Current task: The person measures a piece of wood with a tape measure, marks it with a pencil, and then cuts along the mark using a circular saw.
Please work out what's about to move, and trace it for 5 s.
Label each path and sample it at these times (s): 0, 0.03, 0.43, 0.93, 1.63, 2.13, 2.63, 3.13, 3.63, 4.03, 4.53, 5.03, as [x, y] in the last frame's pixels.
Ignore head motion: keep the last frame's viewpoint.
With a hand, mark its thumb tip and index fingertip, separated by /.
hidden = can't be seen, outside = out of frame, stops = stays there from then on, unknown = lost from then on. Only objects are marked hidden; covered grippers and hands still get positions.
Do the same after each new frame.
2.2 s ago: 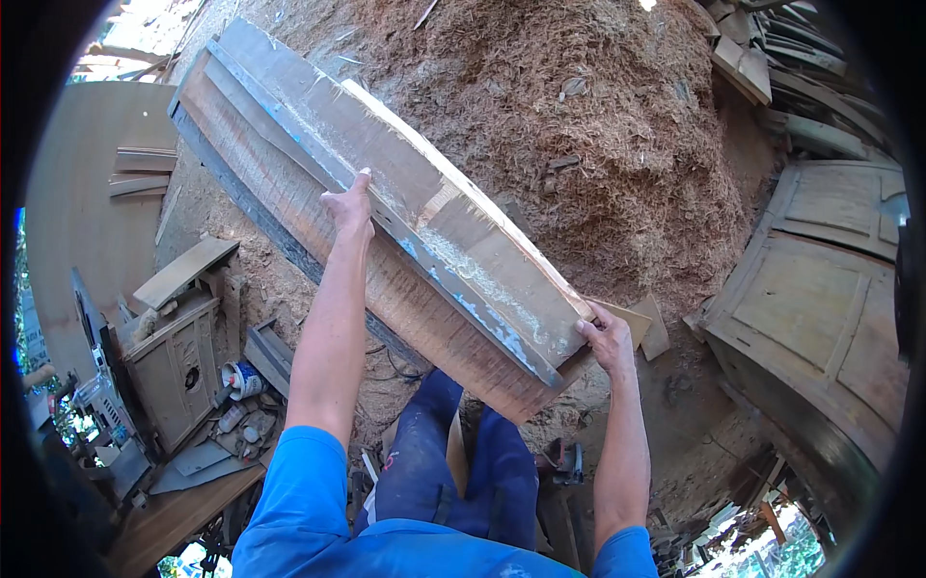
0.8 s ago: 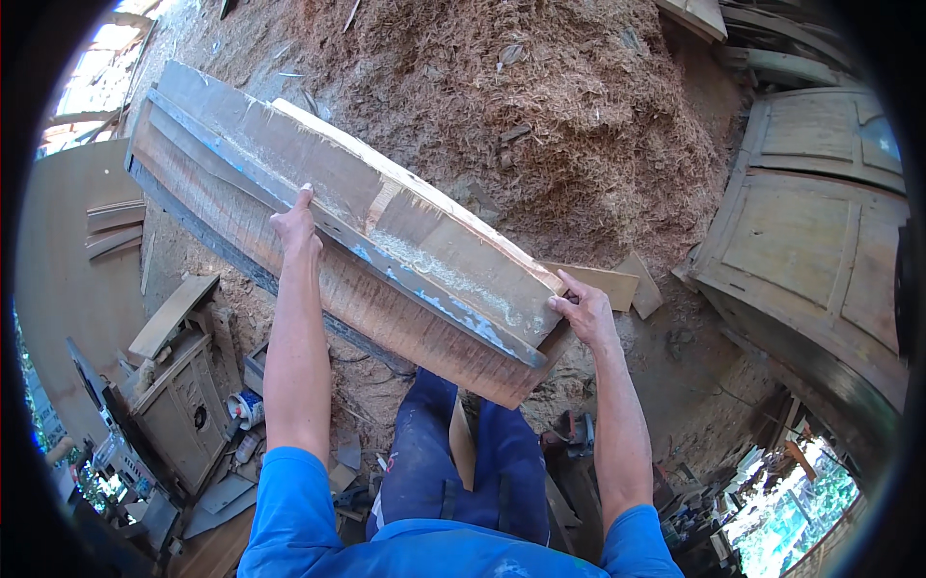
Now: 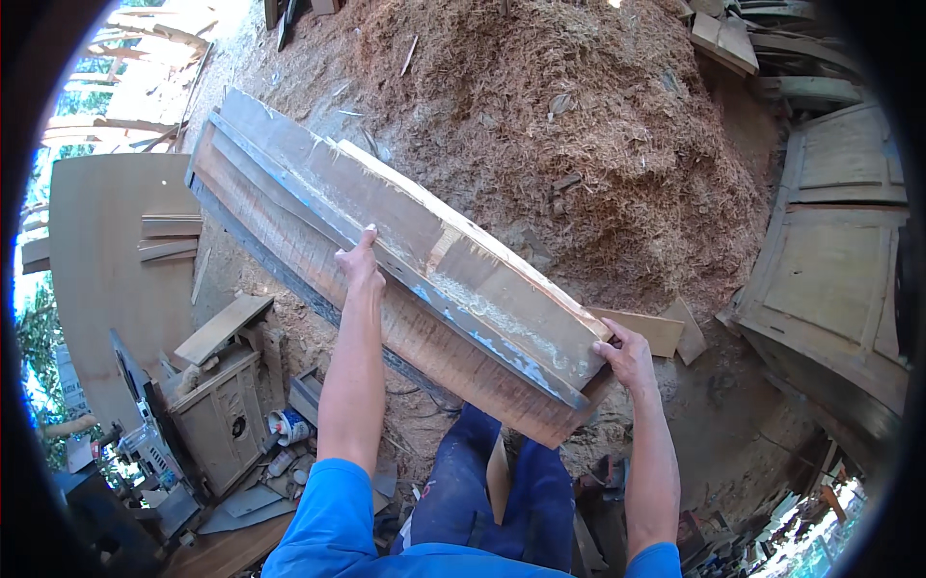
red and grey circular saw: [606, 478] [606, 478] [606, 478] [606, 478] [606, 478] [606, 478] [616, 478] [622, 478] [615, 487] [624, 482] [690, 451] [645, 437]
long grey guide board with blue paint marks: [414, 254] [417, 255] [417, 256] [418, 256] [420, 253] [423, 257] [446, 267] [376, 262] [400, 299] [432, 300] [448, 264] [452, 263]
light tan wooden plank: [470, 228] [473, 229] [477, 229] [477, 230] [480, 230] [488, 237] [494, 242] [501, 245] stops
left hand: [377, 227]/[351, 247] [374, 228]/[351, 247] [380, 230]/[365, 237] [374, 225]/[356, 243] [391, 229]/[332, 241] [464, 265]/[410, 215] [453, 257]/[405, 208] [364, 219]/[330, 186] [417, 235]/[384, 203] [420, 245]/[381, 207] [451, 251]/[401, 205] unknown
right hand: [598, 350]/[607, 320] [597, 349]/[607, 319] [599, 351]/[608, 324] [598, 352]/[608, 323] [599, 349]/[606, 326] [601, 344]/[610, 324] [595, 347]/[597, 322] [600, 461]/[604, 459] [606, 474]/[614, 464] [624, 484]/[633, 476] [688, 493]/[697, 485] [660, 480]/[675, 450]

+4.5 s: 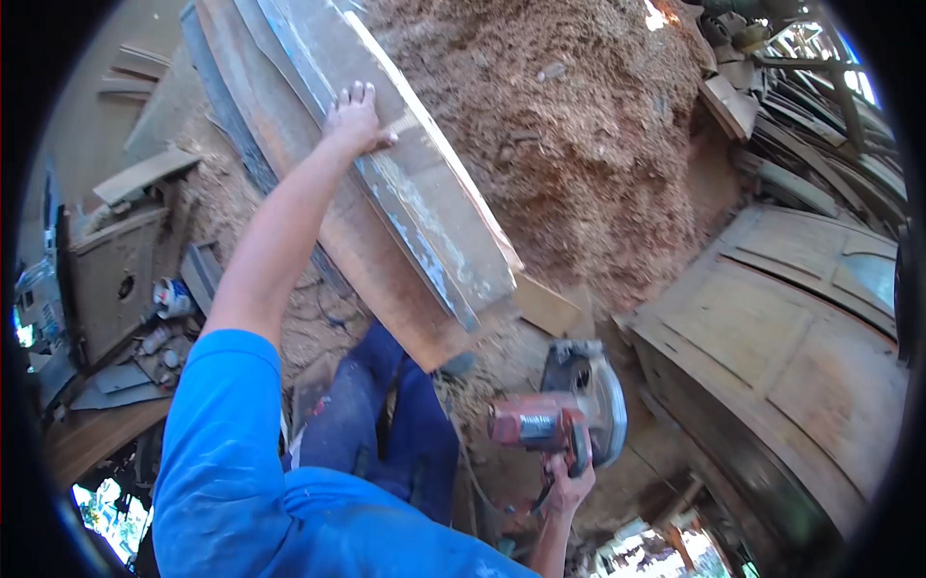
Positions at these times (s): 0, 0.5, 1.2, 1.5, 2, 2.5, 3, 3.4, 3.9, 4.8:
red and grey circular saw: [567, 412] [537, 373] [512, 339] [502, 327] [499, 318] [494, 309] [485, 298] [477, 288] [469, 275] [444, 244]
right hand: [555, 458]/[565, 453] [532, 430]/[552, 403] [498, 402]/[526, 363] [492, 389]/[521, 345] [489, 379]/[516, 341] [483, 372]/[511, 328] [478, 362]/[505, 316] [478, 350]/[497, 306] [470, 336]/[493, 293] [443, 304]/[473, 257]

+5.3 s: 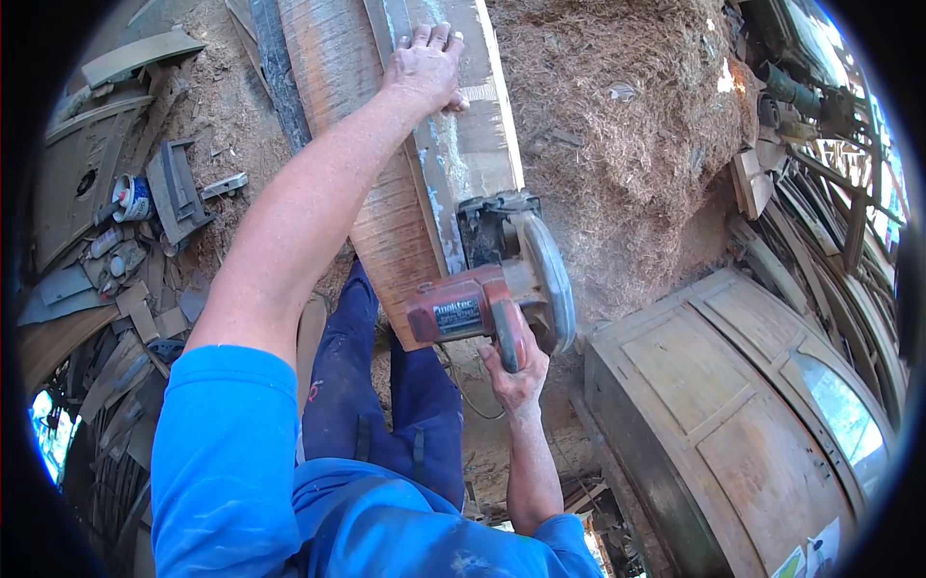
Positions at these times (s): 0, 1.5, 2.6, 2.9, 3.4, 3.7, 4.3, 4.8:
red and grey circular saw: [495, 282] [488, 258] [481, 218] [479, 206] [477, 188] [471, 175] [468, 147] [463, 124]
long grey guide board with blue paint marks: [446, 98] [451, 104] [450, 103] [450, 100] [446, 86] [442, 79] [440, 64] [440, 56]
left hand: [461, 100]/[455, 32] [454, 107]/[450, 37] [463, 105]/[460, 36] [464, 105]/[461, 36] [445, 69]/[461, 40] [445, 69]/[461, 39] [447, 64]/[462, 41] [438, 64]/[457, 45]
right hand: [480, 346]/[514, 307] [469, 329]/[508, 282] [459, 286]/[505, 235] [457, 273]/[504, 223] [456, 252]/[496, 206] [451, 238]/[492, 191] [445, 204]/[488, 159] [439, 181]/[483, 132]

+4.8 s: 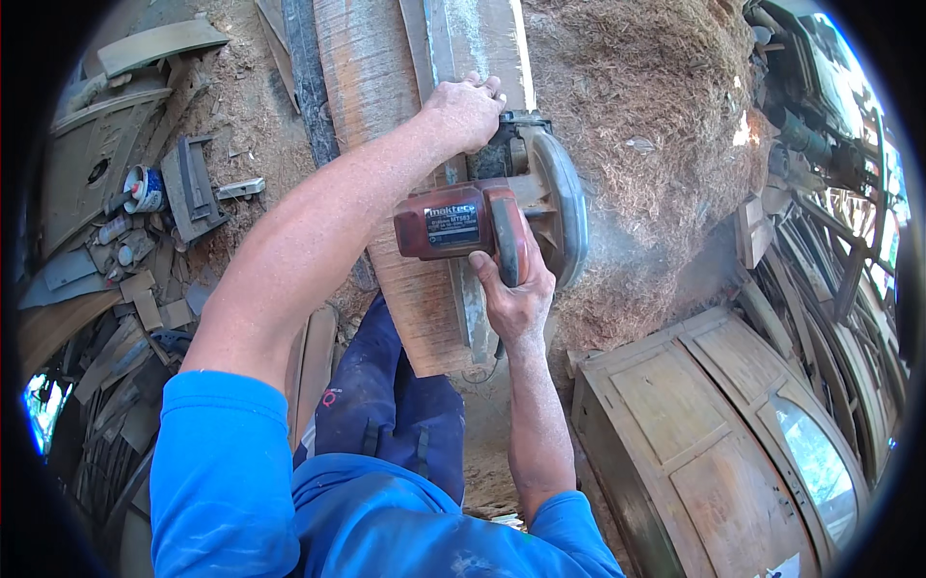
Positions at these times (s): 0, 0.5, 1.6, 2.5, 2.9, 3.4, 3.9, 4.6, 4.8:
red and grey circular saw: [499, 201] [499, 185] [489, 144] [487, 123] [486, 105] [484, 84] [481, 61] [476, 34] [480, 29]
long grey guide board with blue paint marks: [479, 113] [479, 103] [472, 76] [470, 67] [472, 53] [470, 45] [469, 45] [469, 52] [472, 54]
left hand: [475, 119]/[495, 98] [462, 119]/[504, 80] [502, 383]/[497, 356] [503, 299]/[497, 252] [502, 301]/[500, 255] [502, 302]/[507, 259] [500, 303]/[505, 261] [499, 300]/[504, 260] [495, 296]/[503, 262]
right hand: [474, 255]/[516, 209] [471, 235]/[511, 191] [470, 187]/[508, 143] [469, 156]/[500, 115] [468, 136]/[494, 94] [464, 109]/[490, 75] [461, 82]/[486, 49] [451, 45]/[479, 15] [452, 37]/[477, 9]

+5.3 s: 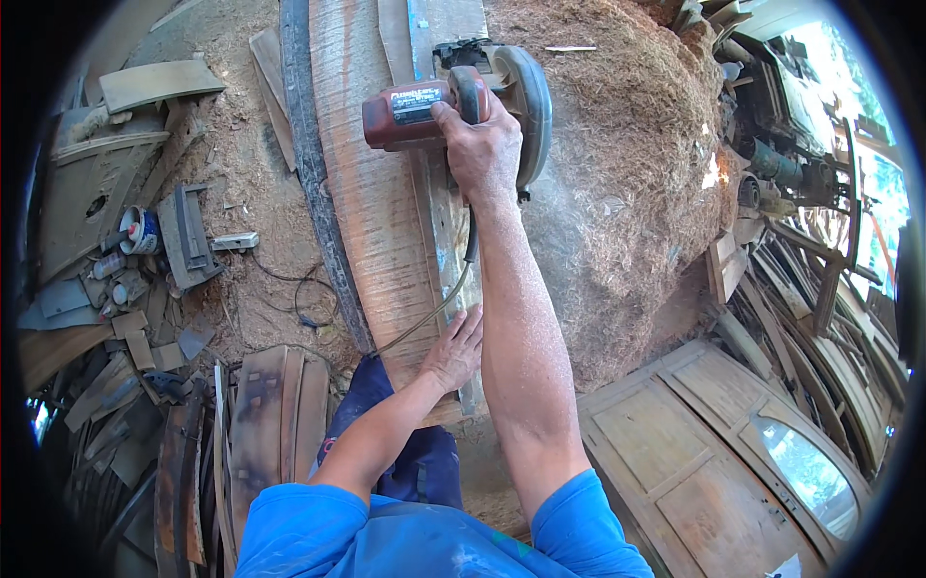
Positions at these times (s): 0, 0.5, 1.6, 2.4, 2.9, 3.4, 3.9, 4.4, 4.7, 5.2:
red and grey circular saw: [464, 107] [454, 81] [591, 299] [483, 458] [538, 387] stops
long grey guide board with blue paint marks: [456, 142] [449, 137] [452, 159] [469, 291] [469, 291] [469, 291] [460, 225] [407, 162] [491, 207] [491, 207]
light tan wooden plank: [508, 295] [508, 295] [508, 295] [508, 295] [508, 295] [508, 295] [499, 238] [580, 310] [690, 460] [597, 335]
left hand: [479, 354]/[488, 325] [486, 358]/[499, 331] [460, 403]/[470, 367] [360, 458]/[365, 448] [365, 463]/[367, 454] [373, 466]/[372, 454] [442, 303]/[401, 271] [376, 302]/[345, 275] [606, 429]/[620, 362] [546, 336]/[546, 319]
right hand: [435, 108]/[453, 83] [432, 81]/[446, 65] [572, 328]/[610, 311] [438, 451]/[438, 444] [507, 386]/[508, 384] [497, 378]/[501, 370] [496, 302]/[484, 305] [612, 380]/[616, 381] [692, 449]/[710, 448] [554, 430]/[582, 405]

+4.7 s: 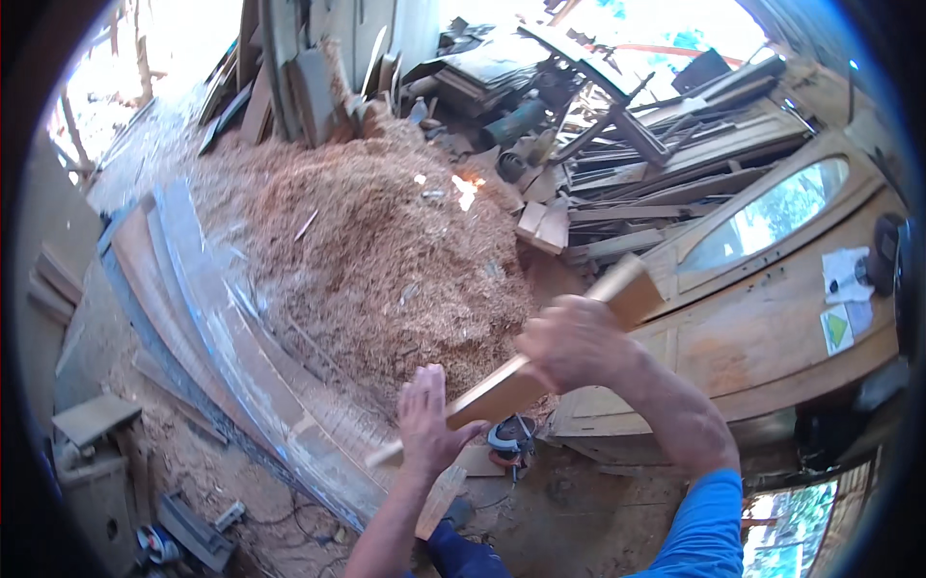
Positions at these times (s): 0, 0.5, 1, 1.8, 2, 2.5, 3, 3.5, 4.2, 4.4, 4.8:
long grey guide board with blue paint marks: [239, 361] [239, 361] [232, 365] [221, 372] [212, 374] [234, 372] [252, 365] [280, 371] [288, 370] stops
light tan wooden plank: [514, 379] [384, 380] [360, 402] [357, 413] [337, 406] [298, 359] [299, 351] [315, 356] [309, 350] stops
left hand: [477, 419]/[431, 378] [382, 407]/[392, 398] [287, 413]/[276, 415] [258, 446]/[247, 449] [252, 451]/[244, 453] [275, 435]/[268, 444] [305, 429]/[295, 439] [314, 416]/[301, 435] [310, 414]/[293, 433] [268, 379]/[255, 389] [262, 369]/[249, 380]
right hand: [533, 369]/[546, 352] [459, 452]/[456, 422] [435, 444]/[435, 444] [429, 455]/[438, 453] [409, 445]/[418, 443] [359, 394]/[369, 395] [364, 396]/[373, 390] [404, 440]/[410, 424] [399, 432]/[398, 422] stops

